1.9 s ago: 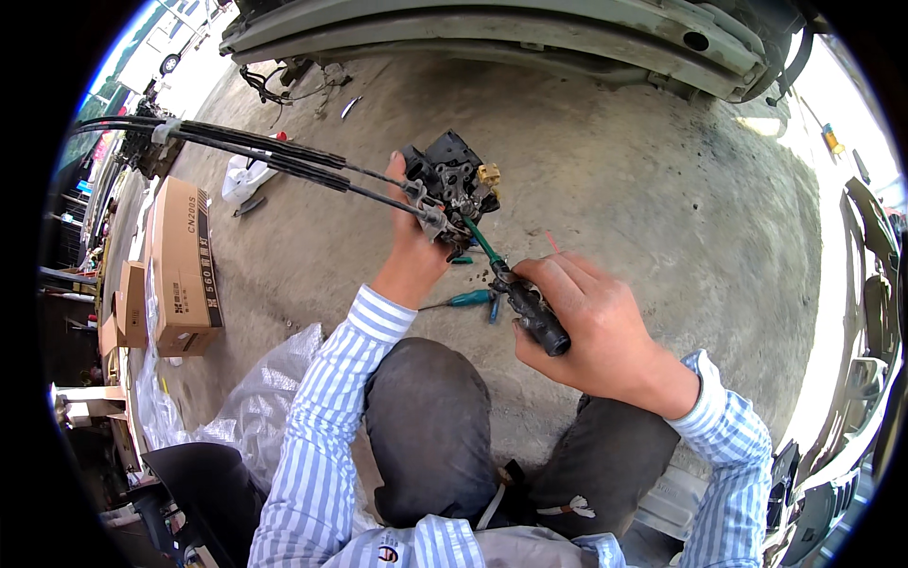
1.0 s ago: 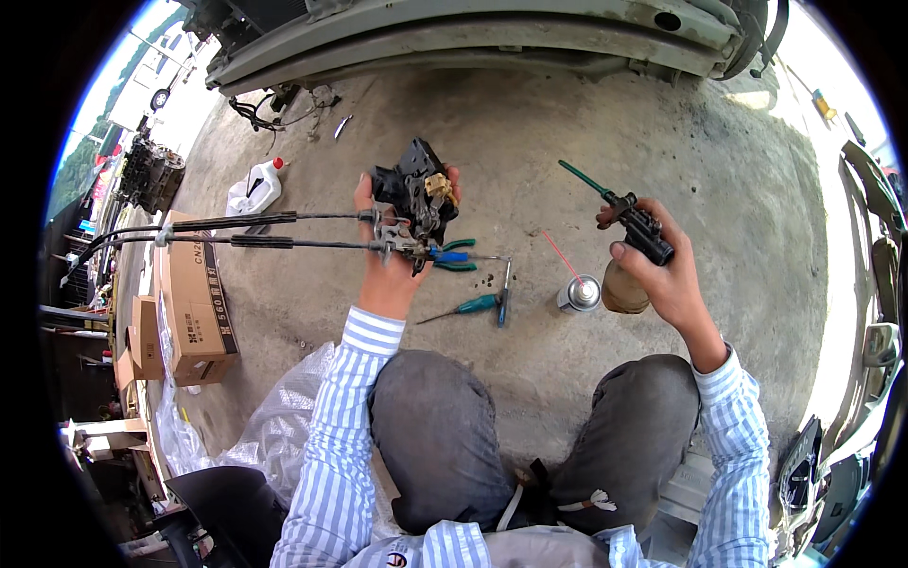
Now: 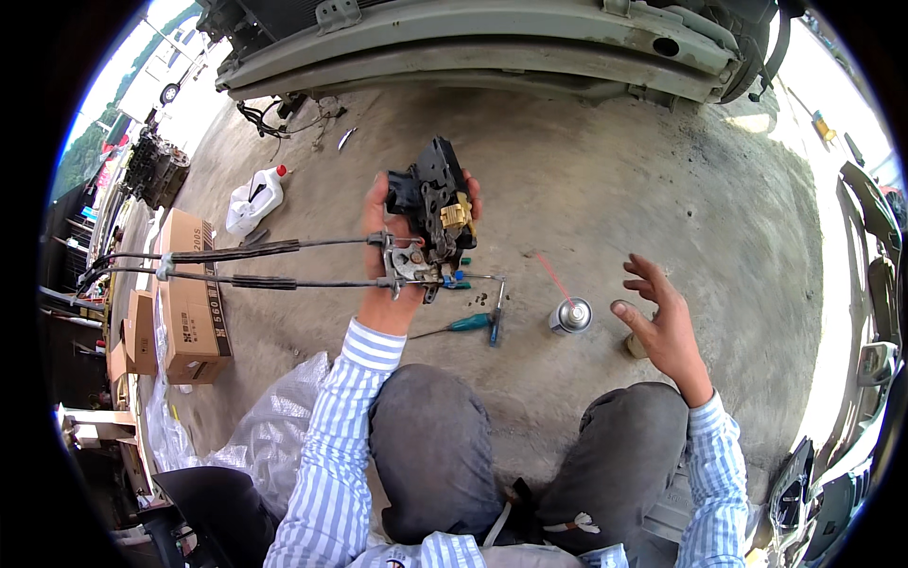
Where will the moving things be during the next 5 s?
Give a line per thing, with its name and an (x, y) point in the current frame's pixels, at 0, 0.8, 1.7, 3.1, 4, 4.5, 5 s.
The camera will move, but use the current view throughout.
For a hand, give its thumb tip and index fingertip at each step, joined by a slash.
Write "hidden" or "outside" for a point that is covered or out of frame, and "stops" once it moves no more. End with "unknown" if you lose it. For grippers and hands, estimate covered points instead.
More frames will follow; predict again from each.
black car door latch with cables: (428, 213) (456, 208) (450, 211) (460, 216) stops
left hand: (377, 174)/(455, 167) (390, 160)/(483, 153) (378, 164)/(478, 162) (390, 170)/(482, 170) (395, 171)/(489, 176) (387, 175)/(482, 175) (394, 170)/(478, 179)
right hand: (611, 312)/(637, 260) (448, 305)/(508, 179) (465, 306)/(501, 200) (471, 299)/(503, 210) (474, 298)/(503, 215) (463, 303)/(503, 209) (456, 304)/(504, 196)

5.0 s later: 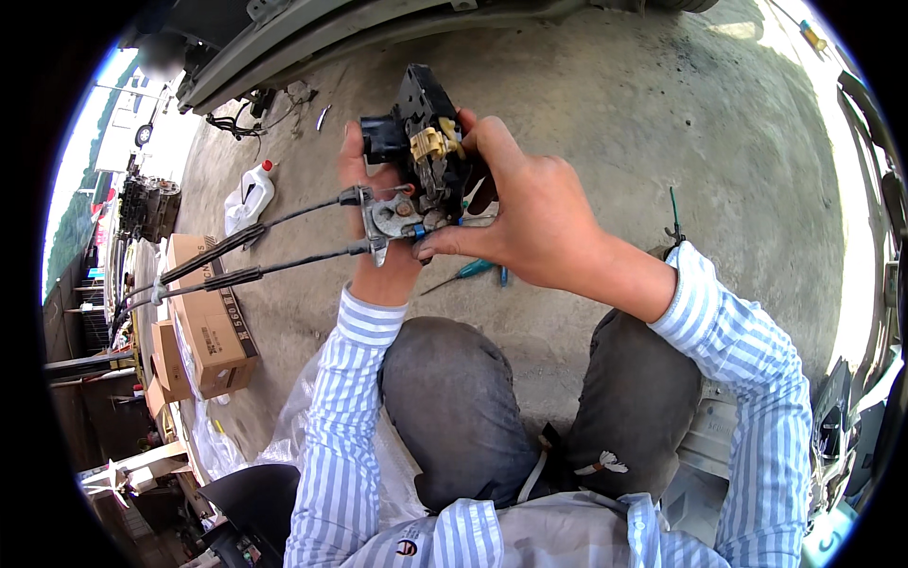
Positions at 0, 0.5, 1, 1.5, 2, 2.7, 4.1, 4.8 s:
black car door latch with cables: (418, 159) (407, 163) (418, 160) (421, 163) (412, 163) (415, 167) (420, 147) (428, 177)
left hand: (342, 132)/(435, 117) (328, 137)/(435, 112) (338, 135)/(442, 110) (347, 132)/(447, 116) (339, 133)/(440, 110) (339, 136)/(445, 114) (361, 126)/(417, 112) (365, 173)/(398, 173)
right hand: (434, 253)/(462, 126) (439, 247)/(459, 131) (433, 246)/(468, 118) (439, 251)/(467, 122) (453, 244)/(460, 147) (461, 252)/(463, 163) (426, 222)/(463, 96) (423, 146)/(414, 110)

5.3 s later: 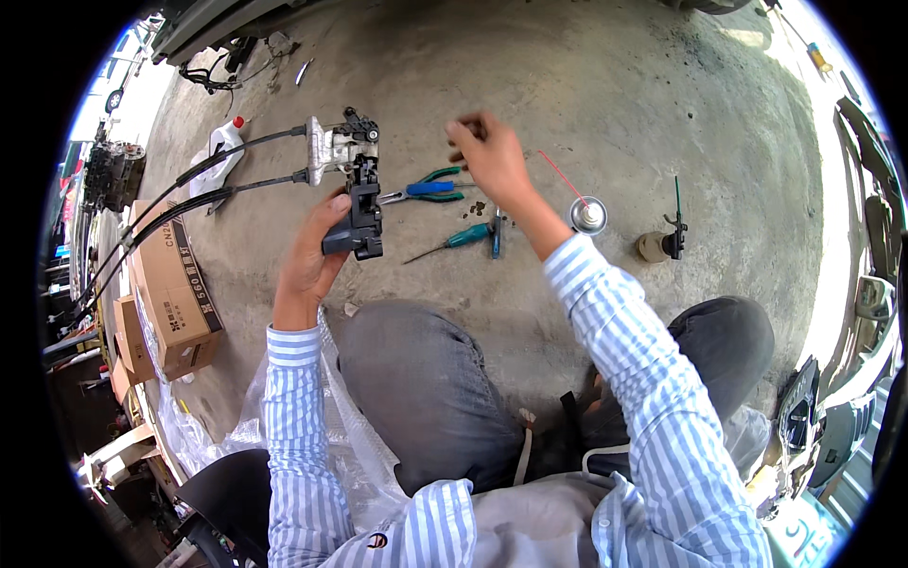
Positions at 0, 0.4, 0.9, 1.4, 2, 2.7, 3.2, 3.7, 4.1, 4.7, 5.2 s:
black car door latch with cables: (356, 185) (342, 204) (333, 199) (351, 216) (345, 231) (391, 190) (371, 117) (397, 92) (397, 92) (374, 90) (355, 89)
teal-handled screwdriver: (455, 240) (448, 247) (418, 212) (430, 216) (459, 286) stops
left hand: (338, 196)/(367, 190) (313, 209)/(352, 206) (295, 206)/(346, 196) (328, 228)/(364, 211) (325, 255)/(359, 227) (285, 153)/(357, 134) (291, 68)/(340, 71) (291, 37)/(419, 16) (288, 17)/(432, 6) (255, 27)/outside (231, 42)/outside
right hand: (447, 126)/(456, 125) (466, 248)/(460, 237) (435, 223)/(457, 213) (446, 226)/(460, 216) (468, 239)/(478, 229) (448, 174)/(450, 147) (425, 200)/(417, 151) (448, 182)/(479, 103) (473, 178)/(494, 110) (455, 171)/(499, 131) (449, 190)/(485, 143)

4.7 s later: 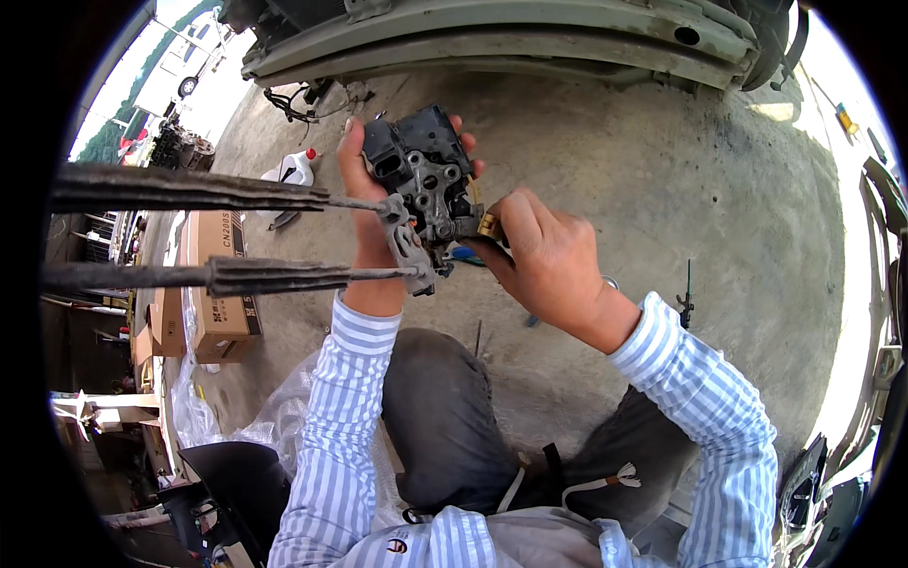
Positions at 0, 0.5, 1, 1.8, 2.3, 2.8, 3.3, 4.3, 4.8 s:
black car door latch with cables: (423, 186) (411, 183) (409, 175) (390, 176) (396, 167) (396, 163) (409, 172) (408, 176) (416, 185)
left hand: (346, 122)/(444, 113) (328, 126)/(428, 109) (319, 124)/(426, 102) (310, 127)/(418, 97) (294, 140)/(400, 86) (290, 140)/(393, 80) (309, 137)/(431, 95) (302, 140)/(415, 91) (285, 146)/(412, 107)
right hand: (472, 247)/(500, 224) (466, 260)/(489, 231) (467, 275)/(484, 222) (444, 286)/(458, 190) (409, 300)/(456, 254) (423, 279)/(455, 256) (462, 240)/(480, 170) (473, 238)/(495, 200) (493, 231)/(505, 182)

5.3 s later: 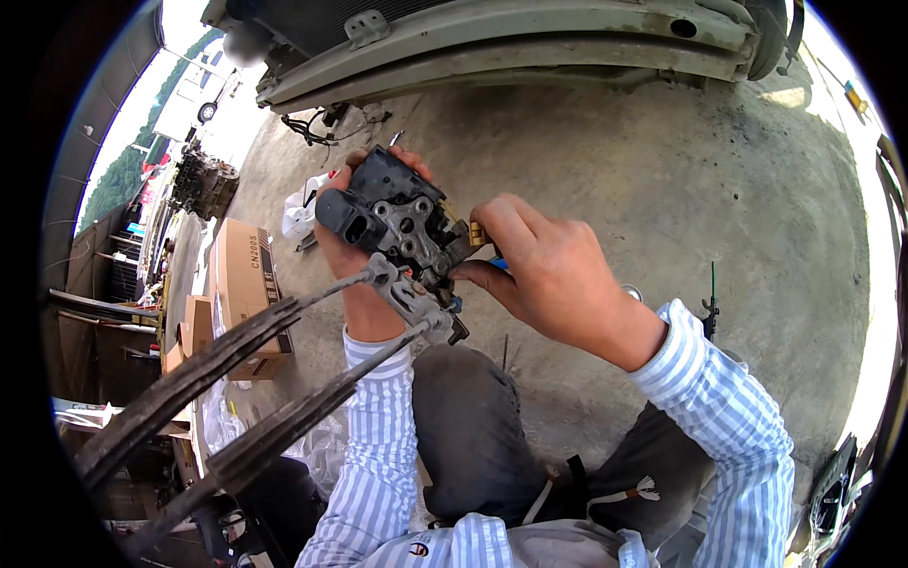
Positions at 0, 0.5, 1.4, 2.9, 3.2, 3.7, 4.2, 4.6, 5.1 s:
black car door latch with cables: (399, 231) (438, 213) (508, 189) (424, 236) (408, 237) (411, 239) (414, 239) (412, 242) (396, 250)
left hand: (337, 174)/(369, 160) (376, 166)/(408, 144) (412, 142)/(437, 137) (369, 177)/(389, 165) (357, 180)/(378, 171) (349, 178)/(371, 173) (355, 178)/(376, 174) (358, 176)/(380, 170) (345, 186)/(361, 181)
right hand: (465, 275)/(486, 230) (499, 246)/(507, 198) (556, 194)/(549, 170) (502, 296)/(506, 246) (484, 305)/(497, 262) (474, 294)/(501, 268) (483, 290)/(486, 244) (482, 266)/(484, 228) (471, 297)/(488, 273)

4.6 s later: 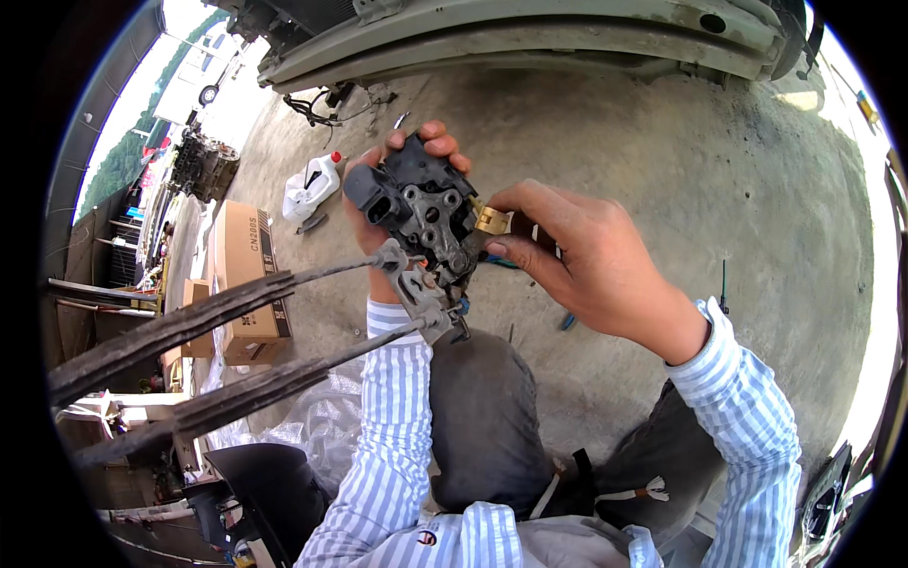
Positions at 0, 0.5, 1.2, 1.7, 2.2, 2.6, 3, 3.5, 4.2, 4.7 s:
black car door latch with cables: (421, 224) (405, 233) (407, 234) (413, 223) (414, 233) (400, 225) (416, 198) (389, 202) (401, 193) (403, 193)
teal-handled screwdriver: (511, 335) (511, 335) (511, 335) (511, 335) (511, 335) (511, 335) (511, 335) (514, 351) (442, 260) (415, 256)
left hand: (363, 153)/(388, 146) (348, 163)/(367, 157) (344, 163)/(366, 158) (349, 150)/(370, 143) (345, 167)/(365, 159) (336, 161)/(358, 154) (334, 169)/(365, 152) (317, 189)/(341, 166) (326, 195)/(345, 174) (319, 193)/(342, 175)
right hand: (499, 252)/(503, 210) (486, 286)/(506, 260) (477, 281)/(505, 255) (484, 277)/(517, 259) (486, 290)/(514, 267) (500, 258)/(510, 224) (524, 239)/(533, 237) (521, 343)/(535, 344) (446, 268)/(461, 273) (421, 264)/(437, 272)

